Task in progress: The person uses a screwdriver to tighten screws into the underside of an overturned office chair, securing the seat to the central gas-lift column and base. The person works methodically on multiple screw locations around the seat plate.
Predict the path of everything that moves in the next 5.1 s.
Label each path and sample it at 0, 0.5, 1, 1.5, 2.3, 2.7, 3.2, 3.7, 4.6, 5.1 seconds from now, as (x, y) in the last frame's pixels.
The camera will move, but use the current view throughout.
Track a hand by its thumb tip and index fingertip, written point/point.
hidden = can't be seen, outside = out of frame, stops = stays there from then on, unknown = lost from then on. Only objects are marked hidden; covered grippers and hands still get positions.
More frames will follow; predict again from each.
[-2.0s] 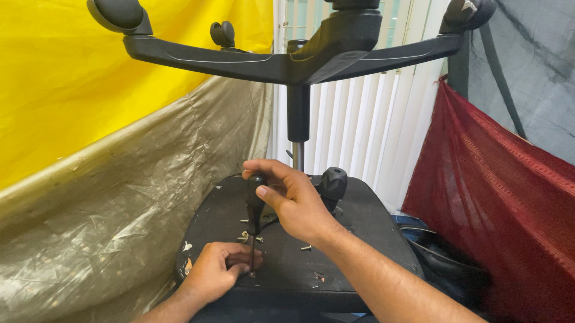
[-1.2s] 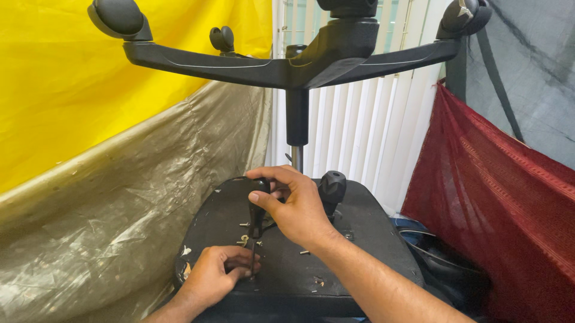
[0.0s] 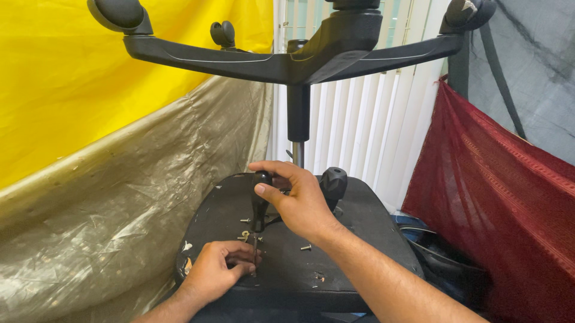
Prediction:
black-handled screwdriver: (259, 219) (255, 222) (256, 222) (259, 221) (257, 222) (260, 222) (260, 222) (259, 222) (257, 221) (216, 239)
left hand: (252, 268)/(260, 254) (248, 268)/(258, 257) (250, 269)/(254, 260) (252, 267)/(254, 254) (250, 267)/(255, 257) (251, 269)/(254, 258) (249, 274)/(260, 256) (249, 273)/(259, 256) (246, 271)/(256, 258) (245, 272)/(251, 266)
right hand: (256, 188)/(250, 168) (251, 195)/(243, 175) (251, 192)/(253, 169) (255, 190)/(256, 170) (250, 192)/(250, 168) (250, 193)/(253, 168) (260, 191)/(254, 168) (251, 193)/(254, 170) (259, 192)/(252, 166) (241, 215)/(241, 183)

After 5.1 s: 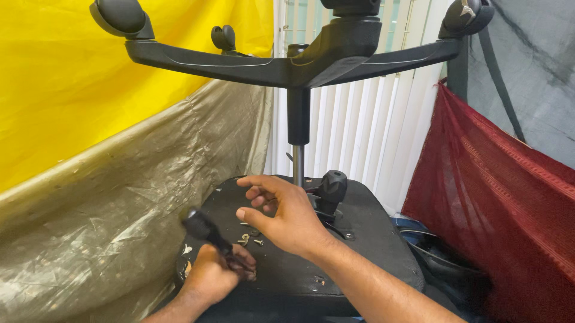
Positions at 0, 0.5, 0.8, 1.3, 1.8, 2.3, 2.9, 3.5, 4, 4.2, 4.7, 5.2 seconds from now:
black-handled screwdriver: (216, 240) (212, 239) (235, 227) (245, 229) (250, 225) (255, 225) (262, 228) (258, 227) (257, 225) stops
left hand: (245, 273)/(251, 266) (250, 267)/(252, 257) (248, 263)/(248, 260) (253, 257)/(248, 257) (247, 274)/(257, 263) (246, 275)/(257, 264) (252, 274)/(252, 266) (252, 272)/(252, 264) (252, 274)/(253, 262) (252, 275)/(253, 265) (253, 276)/(254, 263) (249, 273)/(258, 260)
right hand: (240, 216)/(240, 184) (226, 241)/(227, 189) (237, 200)/(246, 141) (233, 208)/(233, 182) (251, 200)/(240, 176) (255, 198)/(245, 179) (247, 196)/(250, 172) (238, 212)/(250, 161) (244, 207)/(257, 167) (244, 206)/(251, 172) (247, 205)/(253, 176) (253, 202)/(241, 174)

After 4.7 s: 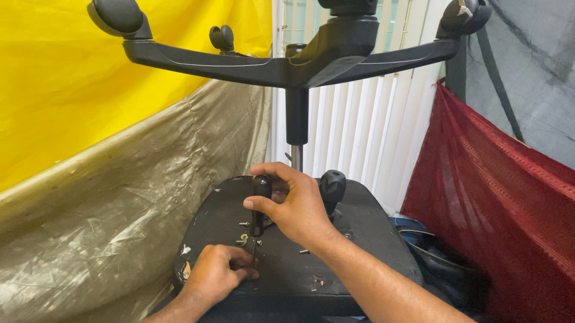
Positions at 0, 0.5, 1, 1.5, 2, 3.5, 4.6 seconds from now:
left hand: (253, 275)/(253, 262) (249, 272)/(257, 259) (248, 262)/(256, 255) (250, 265)/(257, 255) (249, 275)/(260, 257) (249, 266)/(253, 255) (244, 273)/(257, 258)
right hand: (246, 204)/(252, 175) (252, 201)/(239, 174) (257, 196)/(238, 175) (251, 195)/(243, 173) (253, 194)/(246, 170) (254, 192)/(253, 169) (248, 198)/(243, 179)

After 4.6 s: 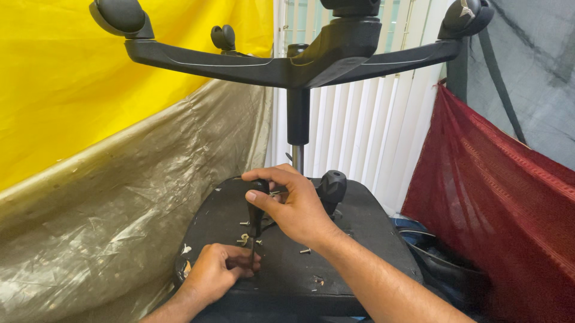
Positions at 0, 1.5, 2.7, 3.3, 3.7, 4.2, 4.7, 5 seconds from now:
right hand: (248, 198)/(244, 179) (248, 198)/(244, 184) (253, 189)/(244, 179) (250, 190)/(243, 178) (246, 194)/(243, 182) (246, 200)/(245, 181) (253, 195)/(247, 176) (260, 193)/(248, 169)

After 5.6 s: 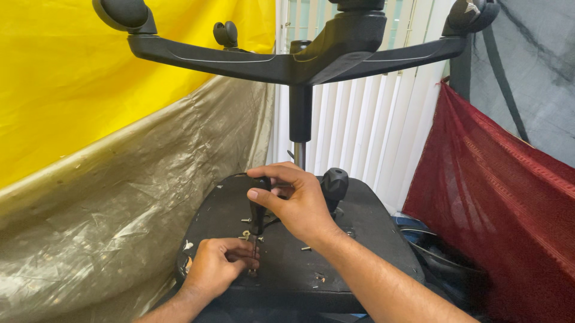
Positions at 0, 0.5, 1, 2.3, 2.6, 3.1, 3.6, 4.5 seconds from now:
black-handled screwdriver: (257, 223) (257, 222) (257, 221) (259, 219) (258, 218) (259, 216) (272, 217) (283, 221)
left hand: (250, 260)/(257, 253) (251, 267)/(259, 251) (249, 264)/(259, 252) (251, 258)/(260, 247) (250, 257)/(257, 247) (248, 254)/(254, 243) (244, 267)/(256, 253) (249, 274)/(254, 260)
right hand: (250, 196)/(247, 176) (257, 195)/(248, 172) (256, 195)/(248, 169) (261, 188)/(252, 168) (258, 190)/(254, 164) (257, 191)/(258, 164) (271, 187)/(278, 166) (291, 186)/(299, 180)

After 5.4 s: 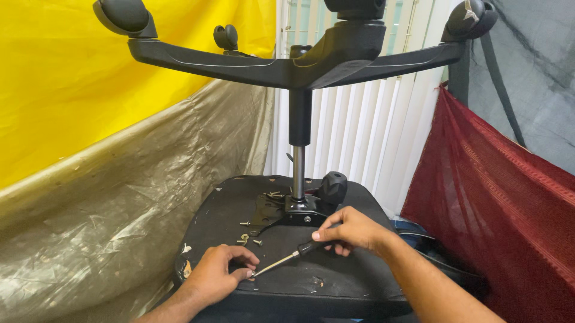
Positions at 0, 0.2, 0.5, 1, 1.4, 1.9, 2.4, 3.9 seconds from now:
black-handled screwdriver: (301, 251) (302, 254) (305, 257) (313, 239) (309, 245) (307, 255) (307, 257) (288, 237)
right hand: (314, 234)/(321, 239) (315, 240)/(321, 246) (319, 242)/(322, 248) (334, 228)/(332, 235) (330, 232)/(330, 239) (323, 242)/(323, 245) (323, 248)/(322, 248) (302, 230)/(302, 214)

